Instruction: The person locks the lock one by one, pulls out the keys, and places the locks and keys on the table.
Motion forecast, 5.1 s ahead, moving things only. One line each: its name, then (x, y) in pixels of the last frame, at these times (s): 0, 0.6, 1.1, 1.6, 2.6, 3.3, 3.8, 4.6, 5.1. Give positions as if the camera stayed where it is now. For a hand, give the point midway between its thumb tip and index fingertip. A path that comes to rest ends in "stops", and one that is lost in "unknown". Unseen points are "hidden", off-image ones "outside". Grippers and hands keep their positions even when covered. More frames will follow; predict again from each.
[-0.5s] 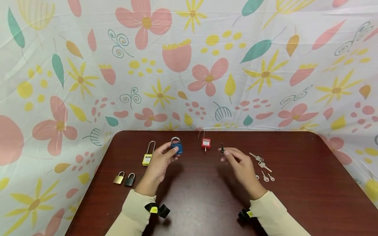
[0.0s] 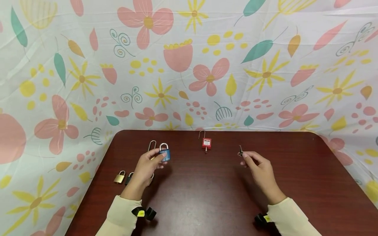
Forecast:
blue padlock: (165, 153) (166, 172) (167, 179) (167, 181) (167, 182) (168, 183) (168, 184) hidden hidden
small silver key: (241, 151) (257, 159) (249, 173) (248, 176) (245, 179) (244, 179) hidden hidden hidden
left hand: (170, 152) (173, 170) (173, 178) (174, 182) (171, 179) (178, 170) (186, 165) (198, 158) (203, 153)
right hand: (248, 154) (264, 162) (258, 175) (257, 178) (253, 181) (254, 182) (248, 175) (223, 157) (217, 147)

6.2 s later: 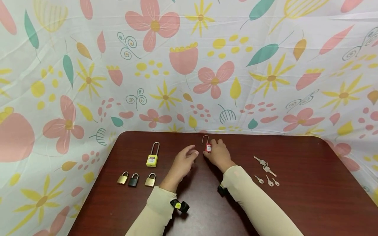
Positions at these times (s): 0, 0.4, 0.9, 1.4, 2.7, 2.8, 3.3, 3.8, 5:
red padlock: (208, 147) (209, 150) (211, 153) (207, 162) (204, 164) (203, 163) (204, 163) (201, 165) (204, 162)
right hand: (214, 148) (214, 151) (214, 154) (209, 163) (209, 164) (208, 164) (207, 164) (207, 165) (209, 162)

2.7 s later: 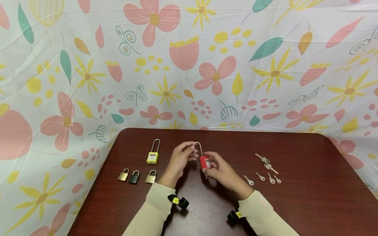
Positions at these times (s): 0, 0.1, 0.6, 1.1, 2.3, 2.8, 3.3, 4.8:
red padlock: (205, 161) (204, 161) (205, 161) (202, 162) (205, 159) (208, 158) (209, 158) (203, 151)
large silver key with ring: (207, 175) (207, 175) (208, 175) (208, 176) (209, 172) (210, 170) (211, 171) (209, 163)
left hand: (201, 145) (201, 146) (202, 146) (202, 146) (206, 146) (209, 147) (213, 146) (205, 142)
right hand: (210, 162) (209, 162) (208, 161) (208, 162) (210, 159) (212, 157) (215, 155) (211, 162)

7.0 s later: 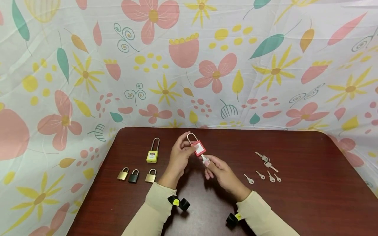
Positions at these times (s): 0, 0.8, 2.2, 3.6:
red padlock: (198, 147) (189, 143) (171, 154) (173, 157)
large silver key with ring: (206, 160) (210, 156) (237, 153) (246, 160)
left hand: (199, 139) (190, 135) (176, 147) (176, 150)
right hand: (208, 161) (214, 157) (243, 153) (254, 160)

